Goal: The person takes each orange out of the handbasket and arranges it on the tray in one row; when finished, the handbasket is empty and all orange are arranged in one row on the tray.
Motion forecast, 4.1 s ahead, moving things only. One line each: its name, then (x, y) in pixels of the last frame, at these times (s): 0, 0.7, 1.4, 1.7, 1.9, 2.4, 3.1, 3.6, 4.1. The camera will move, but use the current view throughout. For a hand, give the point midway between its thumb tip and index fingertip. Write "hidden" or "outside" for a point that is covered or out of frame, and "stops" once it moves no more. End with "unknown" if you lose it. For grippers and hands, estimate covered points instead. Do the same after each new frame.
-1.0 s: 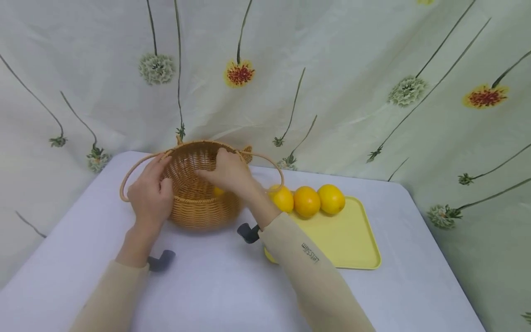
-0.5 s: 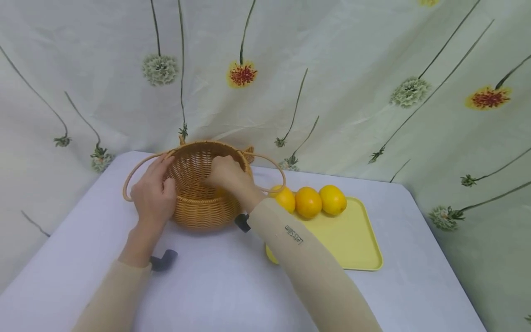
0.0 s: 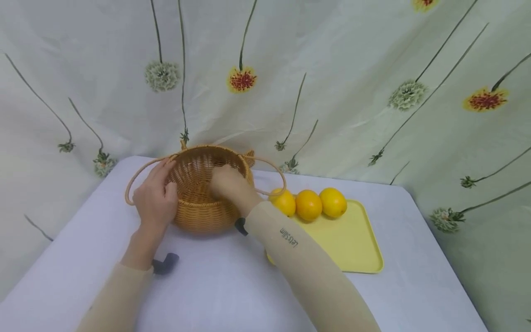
orange: hidden hidden (215, 170) (230, 169) (248, 168) (304, 175) (365, 192) (362, 203) (359, 206)
right hand: (208, 188) (204, 190) (204, 168) (218, 165) (237, 164) (293, 173) (352, 190) (349, 201) (346, 203)

